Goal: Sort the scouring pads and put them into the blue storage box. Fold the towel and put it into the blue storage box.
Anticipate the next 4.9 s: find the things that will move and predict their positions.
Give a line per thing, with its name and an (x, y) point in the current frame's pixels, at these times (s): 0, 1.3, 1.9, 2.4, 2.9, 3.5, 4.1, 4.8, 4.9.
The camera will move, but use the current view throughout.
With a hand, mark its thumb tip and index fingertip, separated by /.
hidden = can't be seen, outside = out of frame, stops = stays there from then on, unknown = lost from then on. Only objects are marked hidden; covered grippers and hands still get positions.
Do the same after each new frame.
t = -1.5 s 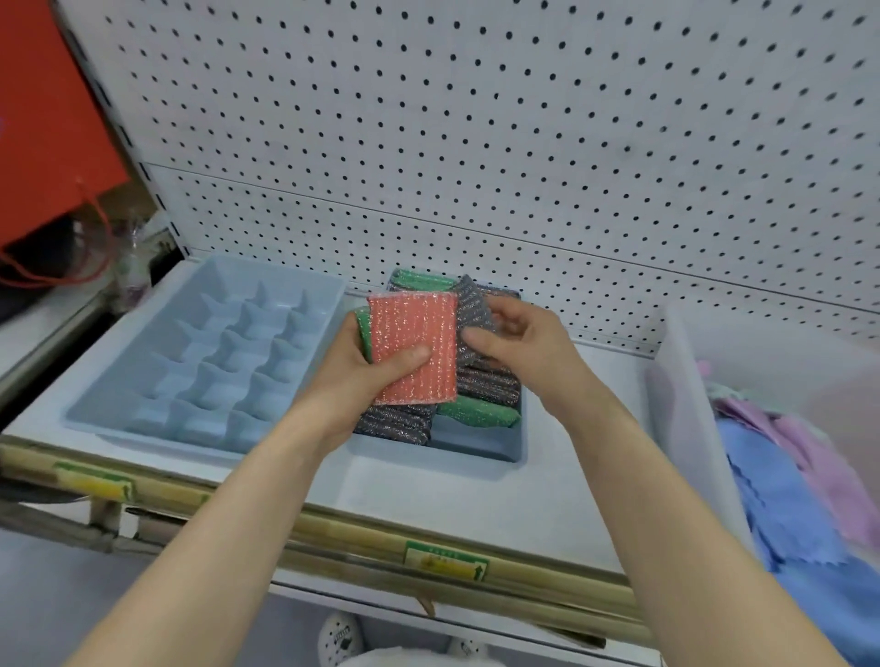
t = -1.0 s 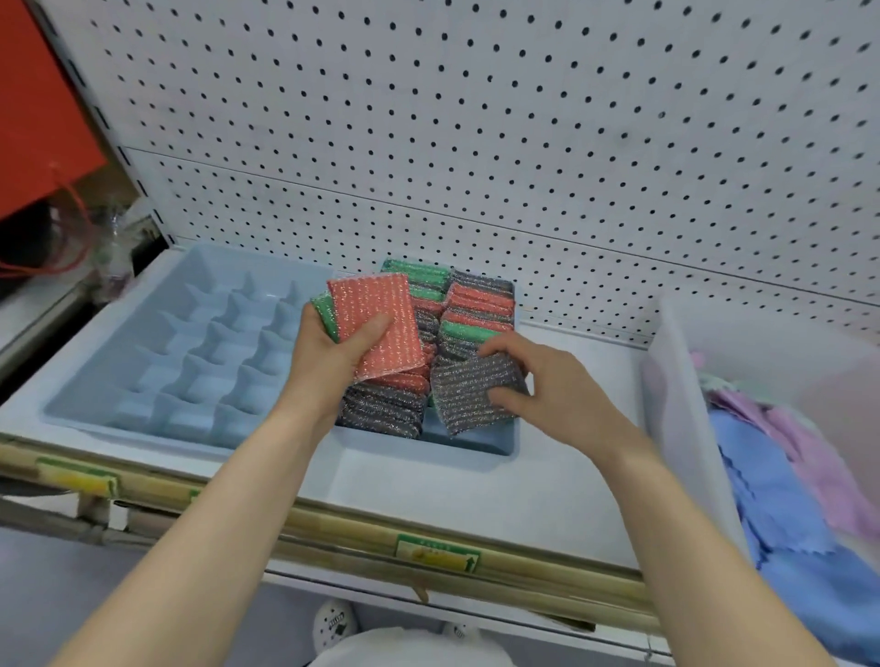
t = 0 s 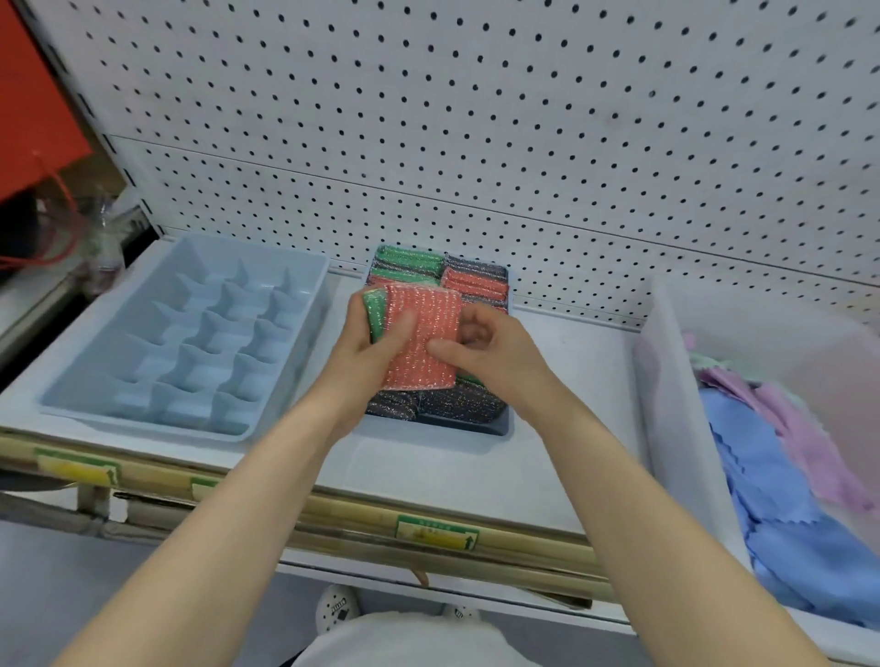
red scouring pad: (419, 337) (428, 397) (428, 397) (428, 397) (423, 395) (463, 400) stops
green scouring pad: (375, 311) (462, 406) (441, 413) (445, 418) (420, 413) (473, 417) stops
pink towel: (811, 443) (811, 443) (811, 443) (811, 443) (811, 443) (811, 443) (811, 443) (664, 409) (681, 419)
white plastic bin: (781, 447) (781, 447) (781, 447) (781, 447) (781, 447) (781, 447) (781, 447) (690, 458) (669, 452)
left hand: (410, 309)/(401, 294) (397, 393)/(405, 361) (397, 395)/(401, 366) (397, 396)/(400, 368) (396, 402)/(398, 377) (414, 373)/(409, 337) (633, 384)/(657, 368) (574, 380)/(579, 388) (558, 381)/(569, 385)
right hand: (425, 344)/(445, 328) (479, 390)/(473, 365) (482, 397)/(456, 388) (449, 397)/(449, 391) (433, 415)/(428, 418) (439, 362)/(446, 325) (830, 437)/(821, 417) (631, 400)/(618, 396) (638, 381)/(646, 392)

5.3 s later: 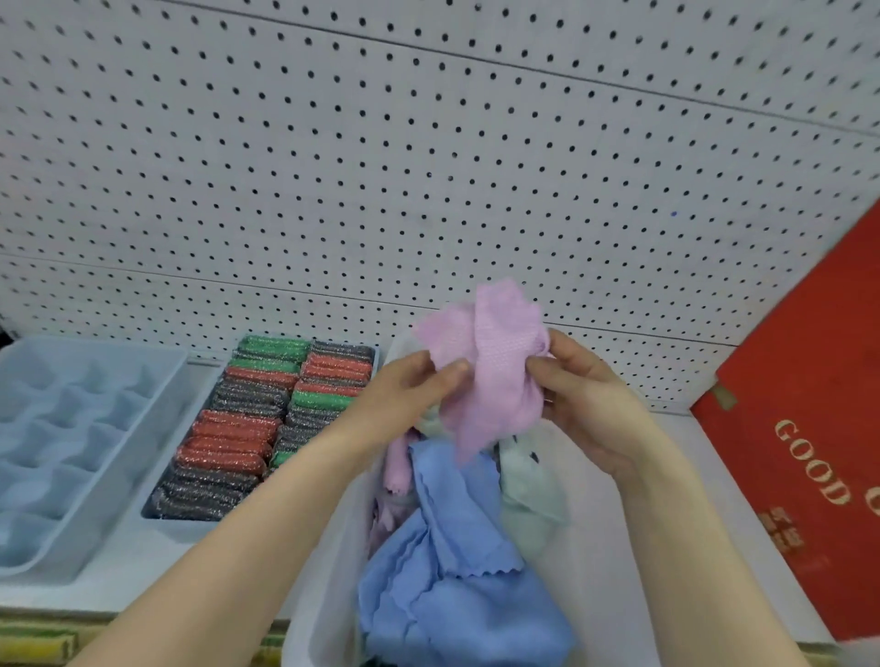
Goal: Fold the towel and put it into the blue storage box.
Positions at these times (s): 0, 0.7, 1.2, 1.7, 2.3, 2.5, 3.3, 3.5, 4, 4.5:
pink towel: (488, 364) (418, 438) (426, 355) (454, 352) (426, 342) (429, 339) (419, 363) (436, 363) (443, 339) (425, 358)
left hand: (471, 367)/(465, 370) (435, 313)/(421, 339) (406, 234)/(390, 249) (457, 243)/(448, 254) (348, 193)/(346, 212) (367, 189)/(365, 212) (431, 213)/(447, 249) (456, 255)/(455, 239) (431, 242)/(440, 232) (425, 236)/(434, 227)
right hand: (524, 366)/(505, 345) (412, 393)/(448, 363) (533, 350)/(525, 341) (507, 305)/(480, 273) (552, 316)/(530, 292) (531, 316)/(515, 291) (458, 239)/(474, 253) (459, 238)/(480, 257) (503, 276)/(522, 269) (502, 272)/(511, 273)

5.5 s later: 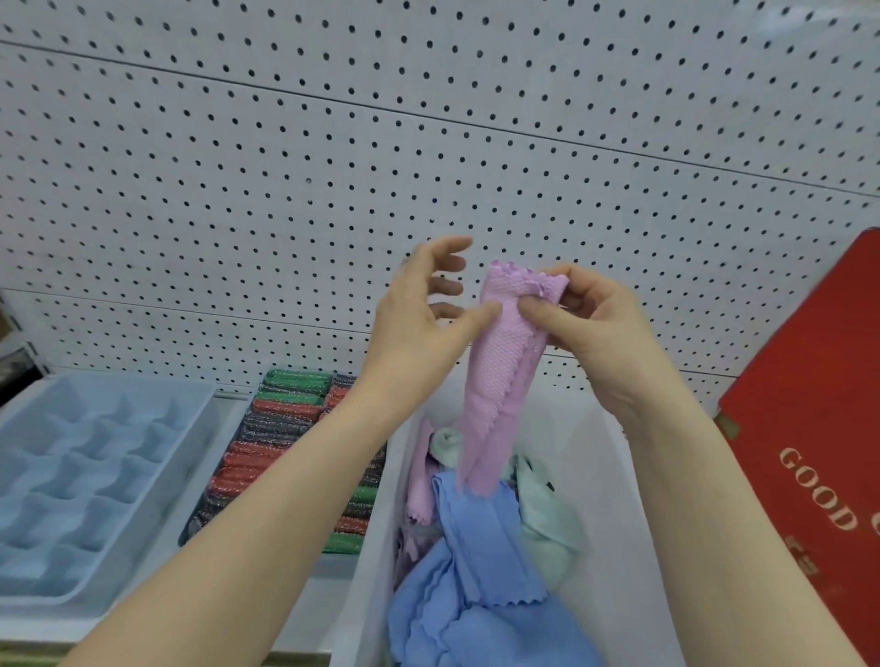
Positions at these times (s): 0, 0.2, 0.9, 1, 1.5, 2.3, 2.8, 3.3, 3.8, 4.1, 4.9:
pink towel: (502, 371) (486, 387) (477, 362) (490, 386) (495, 399) (466, 377) (460, 388) (335, 384) (63, 397) (78, 407) (121, 389)
blue storage box with dividers: (88, 484) (88, 484) (88, 484) (88, 484) (88, 484) (88, 484) (88, 484) (88, 484) (88, 484) (88, 484) (105, 501)
left hand: (492, 304)/(478, 254) (497, 330)/(486, 320) (471, 304)/(471, 315) (486, 360)/(490, 363) (470, 355)/(479, 341) (464, 360)/(461, 356) (451, 413)/(450, 361) (327, 379)/(320, 370) (59, 392)/(43, 370) (37, 398)/(77, 386) outside/(6, 412)
right hand: (522, 304)/(519, 292) (519, 295)/(519, 282) (485, 364)/(486, 359) (497, 361)/(496, 354) (517, 369)/(499, 363) (488, 381)/(493, 337) (481, 399)/(474, 361) (346, 361)/(342, 358) (92, 402)/(87, 366) (126, 410)/(63, 394) (123, 396)/(120, 378)

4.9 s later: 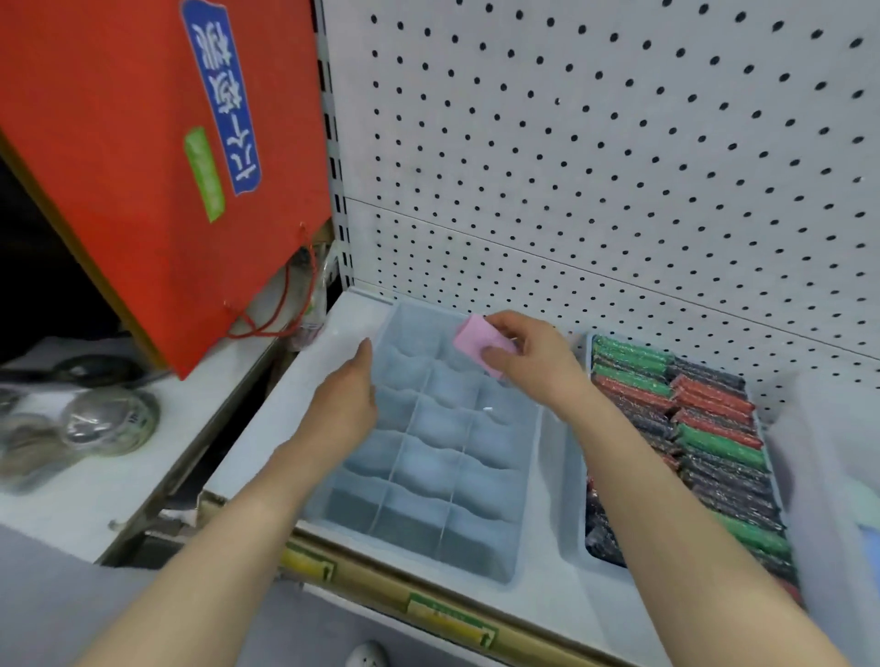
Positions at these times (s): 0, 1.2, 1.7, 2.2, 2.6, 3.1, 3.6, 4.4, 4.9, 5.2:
pink towel: (483, 344) (452, 349) (452, 349) (449, 349) (486, 368) (505, 393) (500, 414) (509, 442) (501, 404) (487, 386)
blue storage box with dividers: (433, 440) (482, 457) stops
left hand: (367, 388)/(362, 338) (406, 397)/(408, 343) (407, 402)/(409, 343) (409, 402)/(411, 344) (479, 360)/(479, 311) (500, 396)/(497, 349) (484, 391)/(498, 380) (460, 405)/(491, 417) (483, 393)/(488, 363) (463, 379)/(473, 356)
right hand: (487, 353)/(478, 330) (488, 349)/(475, 340) (459, 355)/(464, 342) (454, 351)/(456, 342) (489, 340)/(470, 359) (518, 391)/(522, 352) (529, 383)/(548, 371) (528, 412)/(527, 419) (509, 404)/(503, 378) (517, 395)/(483, 373)

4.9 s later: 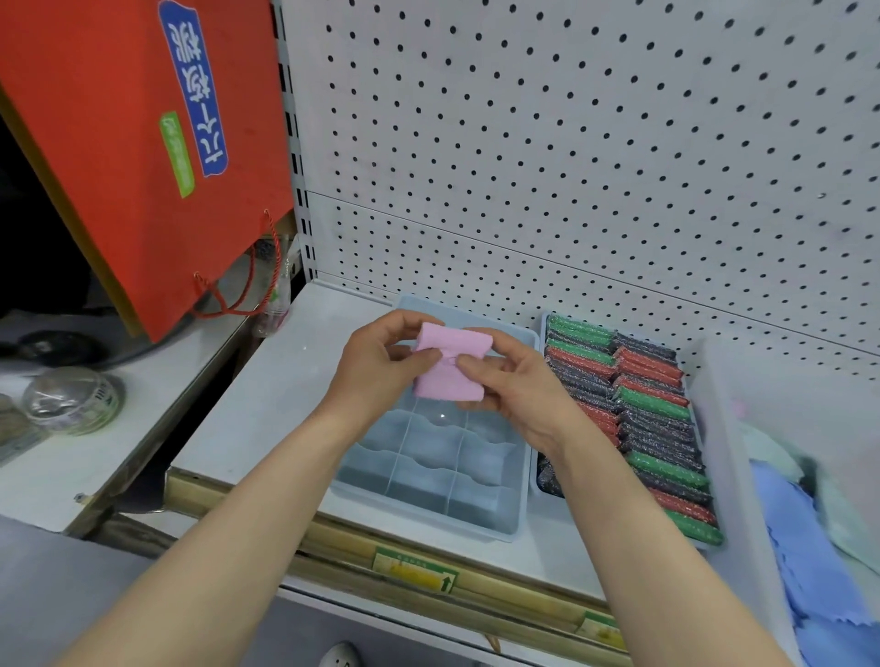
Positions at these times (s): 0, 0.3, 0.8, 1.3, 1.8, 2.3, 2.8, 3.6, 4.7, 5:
pink towel: (451, 363) (439, 351) (432, 310) (407, 330) (410, 333) (419, 334) stops
blue towel: (804, 543) (804, 543) (804, 543) (804, 543) (804, 543) (804, 543) (776, 539) (846, 415) outside outside
blue storage box with dividers: (443, 424) (443, 424) (443, 424) (443, 426) (443, 427) (415, 405) stops
left hand: (435, 353)/(438, 325) (418, 344)/(427, 325) (380, 349)/(365, 319) (374, 349)/(378, 355) (374, 352)/(373, 354) (579, 394)/(598, 370) (750, 467)/(755, 450) (876, 360)/outside outside (870, 306)/(875, 339)
right hand: (458, 363)/(452, 341) (467, 360)/(435, 339) (430, 324)/(438, 305) (427, 341)/(415, 327) (422, 325)/(423, 326) (747, 453)/(736, 448) (776, 497)/(794, 497) outside outside outside

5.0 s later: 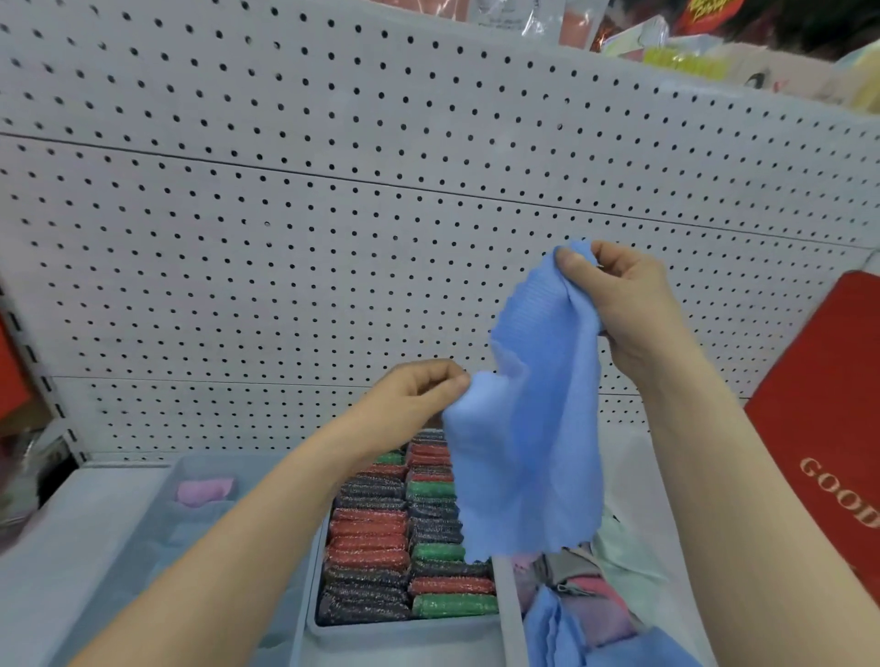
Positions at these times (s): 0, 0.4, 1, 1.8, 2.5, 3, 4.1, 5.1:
blue towel: (533, 419) (476, 411) (441, 434) (434, 424) (421, 420) (426, 416) (445, 362) (413, 405)
left hand: (467, 381)/(471, 404) (357, 326)/(376, 336) (440, 320)/(462, 312) (433, 342)/(432, 338) (427, 336)/(421, 331) (461, 341)/(451, 327) (422, 373)/(410, 346) (399, 346)/(402, 342)
right hand: (557, 250)/(553, 266) (580, 273)/(583, 297) (466, 301)/(451, 331) (489, 340)/(481, 330) (467, 340)/(468, 342) (460, 303)/(469, 296) (481, 286)/(480, 283) (426, 359)/(437, 359)

